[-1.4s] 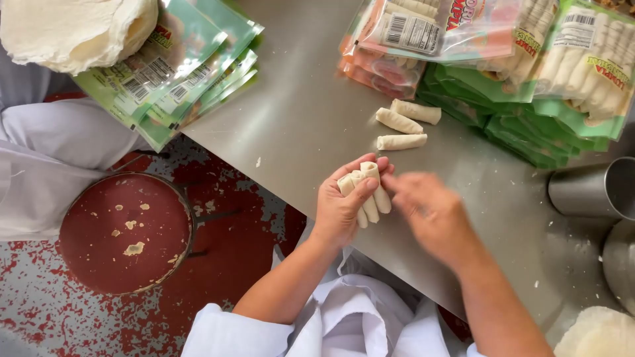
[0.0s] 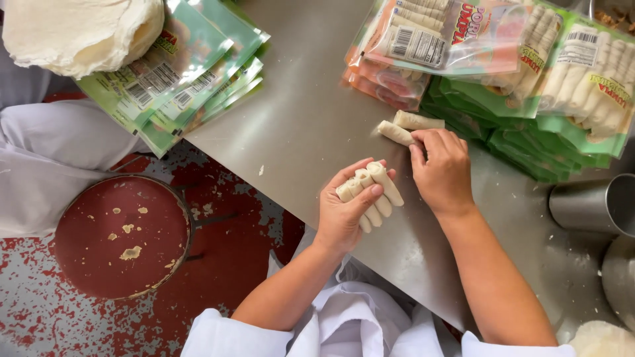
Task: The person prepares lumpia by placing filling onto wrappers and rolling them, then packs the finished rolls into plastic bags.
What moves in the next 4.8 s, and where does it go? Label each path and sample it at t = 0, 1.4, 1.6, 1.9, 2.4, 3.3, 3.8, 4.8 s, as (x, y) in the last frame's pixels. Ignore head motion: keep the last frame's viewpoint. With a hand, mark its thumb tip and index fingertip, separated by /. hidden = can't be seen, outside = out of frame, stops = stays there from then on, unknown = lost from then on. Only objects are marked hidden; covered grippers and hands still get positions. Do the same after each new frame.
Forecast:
bunch of lumpia rolls: (370, 195) (546, 297) (544, 310) (541, 325) (550, 315) (461, 301) (443, 272) hidden
single lumpia roll: (419, 122) (419, 122) (419, 122) (419, 122) (419, 122) (419, 122) (419, 122) (580, 200)
orange-edged clear lumpia bag: (444, 35) (458, 26) (455, 117) (451, 239) (438, 230) (441, 262) (432, 249) (452, 258)
left hand: (385, 189)/(372, 158) (426, 4)/(446, 6) unknown
right hand: (412, 146)/(415, 138) (552, 325)/(564, 285) (556, 340)/(564, 292) (542, 356)/(574, 315) (523, 346)/(578, 325) (477, 324)/(495, 272) (449, 297)/(469, 247) (587, 204)/(588, 186)

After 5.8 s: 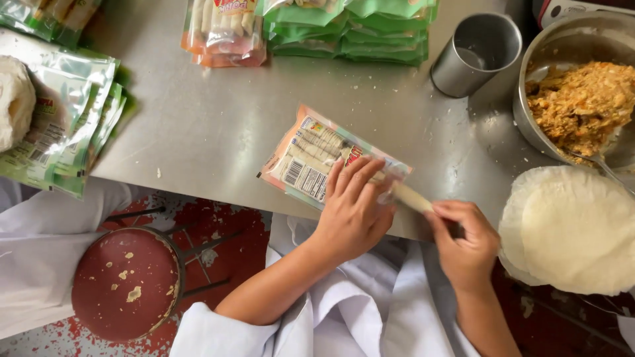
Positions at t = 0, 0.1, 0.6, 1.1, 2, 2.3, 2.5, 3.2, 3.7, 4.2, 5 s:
single lumpia roll: (411, 197) (400, 179) hidden hidden hidden hidden hidden hidden hidden hidden hidden
orange-edged clear lumpia bag: (334, 166) (335, 172) (341, 172) (337, 168) (431, 211) outside outside outside outside outside outside
left hand: (386, 202)/(378, 185) (370, 189)/(365, 152) (319, 154)/(320, 117) (322, 156)/(323, 120) (350, 214)/(351, 182) (328, 179)/(339, 162) (327, 169)/(341, 152) (325, 164)/(343, 152) (323, 160)/(338, 151) (312, 163)/(320, 151) (219, 9)/outside
right hand: (428, 213)/(435, 209) (413, 190)/(419, 191) (398, 193)/(409, 155) (396, 208)/(401, 164) (498, 201)/(483, 202) outside outside outside outside unknown

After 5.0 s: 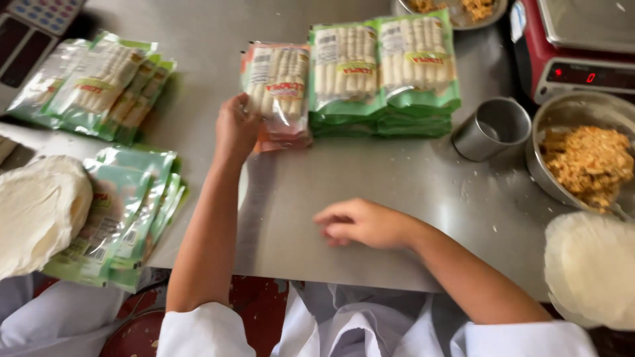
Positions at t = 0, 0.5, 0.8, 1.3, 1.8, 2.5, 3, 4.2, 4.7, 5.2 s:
orange-edged clear lumpia bag: (278, 87) (306, 105) stops
lumpia wrapper: (595, 270) (595, 270) outside outside (556, 306) (504, 270) (509, 255) (491, 258) stops
metal fork: outside outside outside outside outside outside outside outside (583, 255) (495, 268)
scoop of orange filling: hidden hidden hidden hidden hidden hidden hidden outside (548, 249) (479, 266)
left hand: (260, 112)/(246, 94) (302, 144)/(264, 104) (374, 248)/(374, 227) (395, 258)/(398, 237) (472, 263)/(462, 200) (521, 180)/(527, 168) (479, 252)/(481, 214) (596, 228)/(570, 189) (480, 267)/(473, 192) (437, 288)/(430, 225)
right hand: (331, 230)/(319, 229) (571, 328)/(563, 327) outside outside (569, 292)/(571, 282) (497, 266)/(495, 262) (516, 268)/(517, 277) outside (619, 268)/(606, 252) (540, 280)/(521, 270)

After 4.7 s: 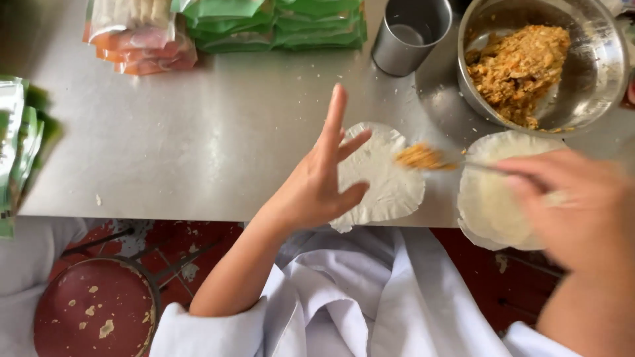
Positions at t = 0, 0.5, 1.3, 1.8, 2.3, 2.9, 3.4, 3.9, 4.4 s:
lumpia wrapper: (377, 177) (377, 177) (377, 177) (377, 177) (377, 177) (362, 177) (354, 176) (355, 160) (353, 161)
metal fork: (481, 167) (398, 188) (400, 177) (599, 102) (585, 116) stops
scoop of orange filling: (421, 158) (357, 184) (358, 186) (365, 188) (365, 188) (365, 188) (365, 188) hidden hidden
left hand: (363, 186)/(342, 95) (337, 213)/(311, 143) (336, 213)/(311, 142) (351, 187)/(352, 158) (454, 150)/(455, 156) (340, 216)/(338, 186) (347, 215)/(341, 209) (364, 171)/(373, 144) (367, 204)/(387, 177)
right hand: (513, 178)/(502, 162) (438, 198)/(421, 189) (435, 184)/(418, 182) outside (529, 211)/(522, 204) (380, 225)/(382, 224) (400, 225)/(404, 195) (373, 186)/(371, 167) (409, 191)/(410, 167)

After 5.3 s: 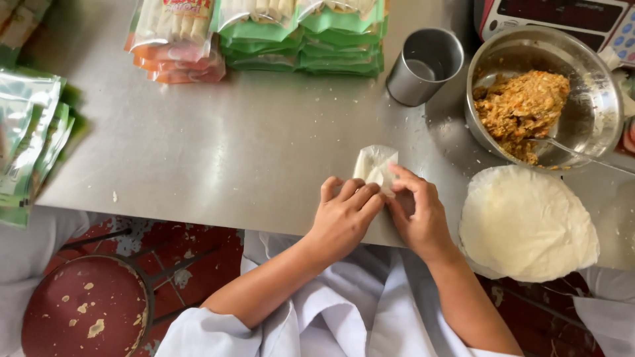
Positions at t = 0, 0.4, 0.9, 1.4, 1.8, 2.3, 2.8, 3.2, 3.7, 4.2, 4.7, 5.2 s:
lumpia wrapper: (377, 174) (378, 168) (377, 160) (385, 147) (334, 177) (232, 84) stops
lumpia wrapper: (529, 223) (529, 223) (529, 223) (529, 223) (529, 223) (516, 229) (544, 224) (471, 235) (377, 191) (380, 213) (379, 200) (375, 202)
lumpia wrapper: hidden hidden hidden hidden hidden hidden hidden (477, 243) (508, 230) (526, 227) stops
left hand: (378, 196)/(382, 199) (372, 177)/(363, 180) (367, 165)/(362, 153) (375, 140)/(375, 132) (319, 178)/(323, 167) (313, 157)/(318, 138) (352, 200)/(364, 168) (456, 209)/(454, 197) (350, 157)/(373, 147) (349, 177)/(348, 169) (374, 193)/(364, 193) (443, 110)/(434, 114)
right hand: (386, 194)/(395, 184) (389, 168)/(384, 159) (388, 175)/(389, 154) (391, 165)/(386, 135) (408, 215)/(408, 204) (559, 227)/(555, 230) (542, 226)/(546, 219) (469, 243)/(483, 217) (556, 226)/(568, 215) (425, 198)/(438, 164) (398, 211)/(404, 213) (406, 208)/(406, 216)

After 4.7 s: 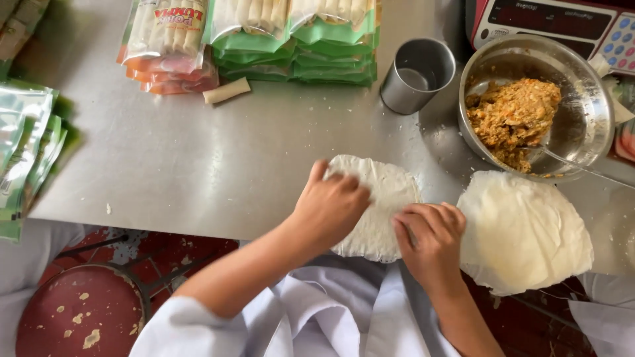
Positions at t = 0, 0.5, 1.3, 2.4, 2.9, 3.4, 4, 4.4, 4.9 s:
metal fork: (580, 168) (580, 168) (563, 163) (573, 164) (572, 180) (529, 208) (418, 228) (561, 162) (549, 182)
scoop of orange filling: hidden hidden hidden hidden (520, 162) (464, 187) (360, 221) stops
left hand: (367, 201)/(358, 201) (434, 118)/(424, 121) (409, 97)/(407, 89) (478, 185)/(465, 143) (483, 184)/(469, 142) (361, 203)/(339, 131) (341, 247)/(324, 178) (339, 241)/(325, 178) (341, 241)/(327, 175)
right hand: (392, 218)/(398, 220) (400, 214)/(400, 223) (578, 184)/(565, 164) (633, 191)/(593, 174) (611, 196)/(580, 181) (563, 223)/(548, 202) (457, 235)/(439, 225) (598, 198)/(583, 180) (576, 199)/(563, 183)

